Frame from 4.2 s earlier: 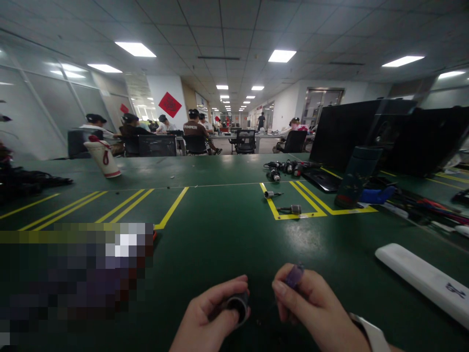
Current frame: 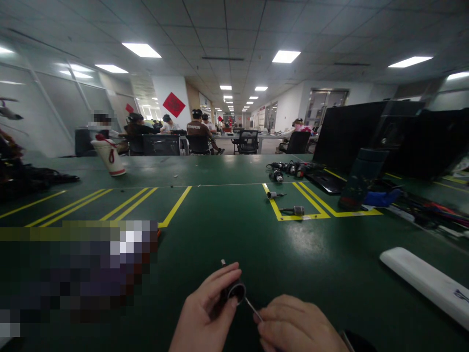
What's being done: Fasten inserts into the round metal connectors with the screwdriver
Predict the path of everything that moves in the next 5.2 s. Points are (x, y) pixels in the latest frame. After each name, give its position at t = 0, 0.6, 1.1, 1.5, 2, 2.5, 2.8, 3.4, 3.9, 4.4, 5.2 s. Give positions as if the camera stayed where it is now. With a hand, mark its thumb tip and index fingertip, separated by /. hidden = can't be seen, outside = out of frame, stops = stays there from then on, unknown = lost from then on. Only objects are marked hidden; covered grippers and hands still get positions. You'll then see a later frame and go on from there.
round metal socket connector: (234, 290) (232, 284) (234, 290) (235, 289) (233, 286) (228, 269) (223, 268) (229, 266) (230, 273) (234, 280) (233, 285)
purple-handled screwdriver: (262, 320) (284, 305) (281, 316) (282, 313) (284, 310) (288, 298) (290, 300) (292, 303) (293, 303) (283, 326) (265, 331)
left hand: (237, 296)/(243, 273) (235, 284)/(235, 263) (236, 288)/(240, 268) (230, 285)/(237, 269) (235, 287)/(239, 265) (227, 290)/(250, 275) (225, 268)/(229, 252) (229, 289)/(251, 279) (225, 269)/(235, 256) (236, 290)/(238, 264) (235, 287)/(239, 273)
right hand: (264, 336)/(258, 351) (269, 305)/(266, 305) (267, 319)/(258, 316) (267, 315)/(257, 315) (267, 312)/(263, 316) (270, 296)/(271, 307) (272, 299)/(271, 307) (275, 302)/(270, 311) (276, 303)/(272, 314) (270, 321)/(261, 328) (259, 339)/outside

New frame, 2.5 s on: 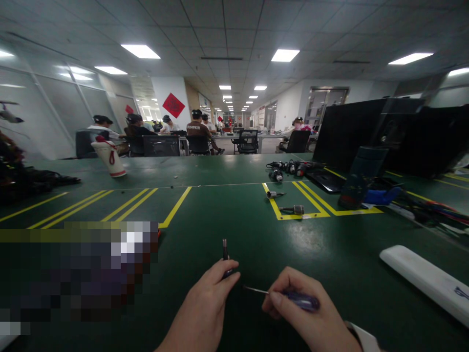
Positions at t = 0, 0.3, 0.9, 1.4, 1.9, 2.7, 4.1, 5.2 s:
round metal socket connector: (228, 268) (222, 268) (229, 265) (229, 272) (233, 279) stops
purple-handled screwdriver: (287, 296) (288, 298) (290, 302) (292, 302) (282, 325) (264, 330) (280, 311) (265, 326)
left hand: (227, 289)/(249, 275) (224, 267)/(228, 251) (228, 289)/(250, 278) (225, 269)/(234, 256) (236, 289)/(237, 264) (234, 286)/(238, 273) (233, 280)/(233, 258) (236, 281)/(234, 264)
right hand: (268, 295)/(270, 306) (271, 297)/(270, 306) (273, 301)/(269, 309) (275, 302)/(270, 312) (269, 319)/(259, 326) (257, 337)/outside (267, 311)/(257, 316) (266, 321)/(251, 334)

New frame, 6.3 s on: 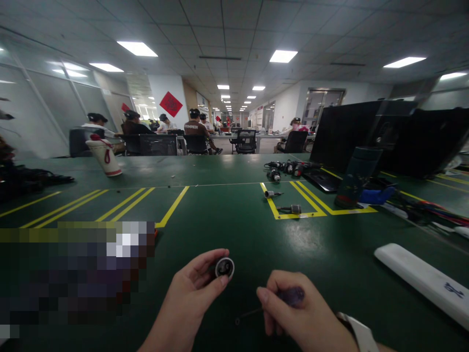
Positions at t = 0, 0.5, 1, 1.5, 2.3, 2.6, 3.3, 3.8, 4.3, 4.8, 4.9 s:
round metal socket connector: (224, 268) (225, 268) (230, 276) (233, 281) (232, 289) (231, 289) (229, 281) (235, 290) (239, 298) (244, 307) (241, 303)
purple-handled screwdriver: (278, 301) (285, 293) (286, 279) (281, 318) (268, 327) (267, 328) (310, 285) (303, 284) (297, 288) (299, 286) (296, 289)
small dark nut insert: (237, 321) (252, 334) (234, 275) hidden hidden hidden hidden hidden hidden hidden hidden
left hand: (232, 273)/(228, 253) (233, 272)/(229, 253) (236, 279)/(235, 257) (235, 285)/(239, 268) (231, 284)/(242, 273) (233, 285)/(242, 273) (231, 281)/(235, 261) (238, 290)/(242, 271) unknown
right hand: (252, 287)/(267, 313) (254, 290)/(269, 314) (277, 265)/(277, 289) (264, 314)/(260, 330) (260, 324)/(263, 351) (258, 330)/outside (276, 271)/(296, 310) (270, 273)/(295, 303) (269, 274)/(287, 308) (272, 267)/(287, 302) (270, 271)/(285, 306)

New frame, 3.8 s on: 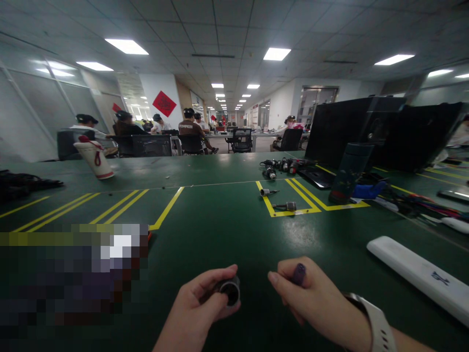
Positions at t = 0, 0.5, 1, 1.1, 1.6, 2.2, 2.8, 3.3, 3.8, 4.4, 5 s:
round metal socket connector: (229, 290) (234, 298) (238, 307) (236, 303) (234, 295) (231, 288) (231, 294) stops
purple-handled screwdriver: (297, 281) (291, 285) (293, 282) (290, 286) (285, 281) (287, 309) (276, 323) (266, 326) (268, 328) (267, 327) (265, 330)
right hand: (265, 271)/(289, 300) (263, 272)/(281, 306) (266, 265)/(281, 299) (264, 270)/(279, 304) (261, 265)/(275, 292) (271, 306)/(268, 327) (262, 318)/(263, 339) (259, 330)/(261, 351) (263, 323)/(266, 351) (263, 328)/outside (265, 339)/outside

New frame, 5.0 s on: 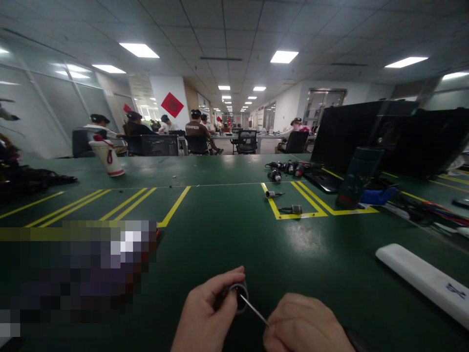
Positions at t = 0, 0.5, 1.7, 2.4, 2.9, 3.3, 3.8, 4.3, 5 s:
round metal socket connector: (239, 296) (240, 296) (239, 296) (230, 214) (242, 211) (245, 210) (249, 207) stops
purple-handled screwdriver: (273, 330) (274, 326) (272, 328) (287, 214) (314, 200) (314, 198) (310, 203) (283, 209) (269, 285)
round metal socket connector: (293, 209) (293, 209) (293, 209) (293, 209) (293, 209) (293, 209) (300, 208) (236, 236) (228, 258)
left hand: (239, 288)/(247, 276) (241, 290)/(249, 276) (241, 291)/(248, 278) (230, 219)/(228, 205) (242, 213)/(245, 200) (267, 210)/(271, 198) (295, 213)/(300, 209) (237, 246)/(240, 228) (232, 265)/(233, 251)
right hand: (274, 337)/outside (270, 325)/outside (271, 329)/outside (282, 215)/(277, 216) (307, 196)/(308, 192) (307, 197)/(307, 195) (301, 198)/(301, 196) (278, 210)/(275, 208) (264, 301)/(250, 286)

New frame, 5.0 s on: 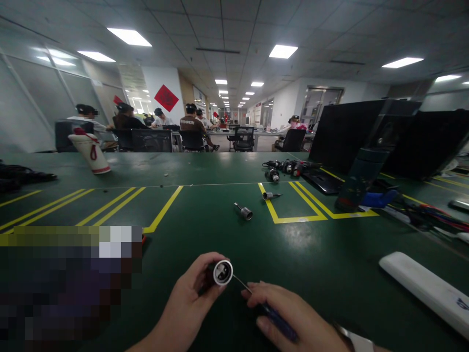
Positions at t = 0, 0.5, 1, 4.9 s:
purple-handled screwdriver: (267, 308) (284, 281) (318, 271) hidden
round metal socket connector: (221, 273) (228, 289) (229, 293) (242, 312)
left hand: (225, 282)/(227, 266) (216, 300)/(242, 298) (229, 307)/(239, 284) (247, 313)/(246, 302)
right hand: (262, 327)/(247, 310) (273, 281)/(264, 278) (292, 258)/(301, 292) unknown

